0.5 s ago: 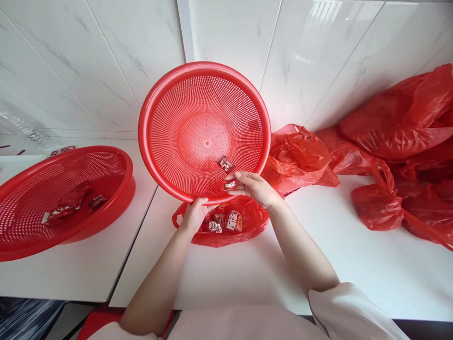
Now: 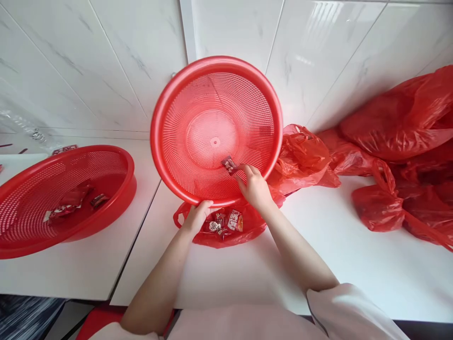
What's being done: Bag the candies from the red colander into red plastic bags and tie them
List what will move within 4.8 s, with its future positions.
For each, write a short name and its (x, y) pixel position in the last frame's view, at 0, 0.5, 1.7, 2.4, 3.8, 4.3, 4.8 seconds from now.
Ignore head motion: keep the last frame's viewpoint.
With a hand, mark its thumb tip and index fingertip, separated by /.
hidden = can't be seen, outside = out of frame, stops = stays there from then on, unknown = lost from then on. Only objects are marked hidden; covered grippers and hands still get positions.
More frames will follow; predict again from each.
large red colander: (216, 133) (229, 136) (189, 130) (229, 107) (14, 279) (55, 221) (49, 213)
red colander with snack packets: (64, 198) (64, 198) (64, 198) (64, 198) hidden (204, 161) (204, 161)
red and white wrapped candy: (229, 165) (238, 173) (245, 218) (245, 218) (245, 218) (245, 218) hidden
left hand: (215, 200)/(221, 199) (213, 201)/(218, 198) (196, 193)/(198, 183) (144, 192)/(109, 185) unknown
right hand: (237, 176)/(238, 171) (238, 176)/(236, 168) (250, 182)/(244, 169) (266, 165)/(275, 155) (164, 241)/(163, 218) (123, 224)/(125, 207) (198, 223)/(190, 212)

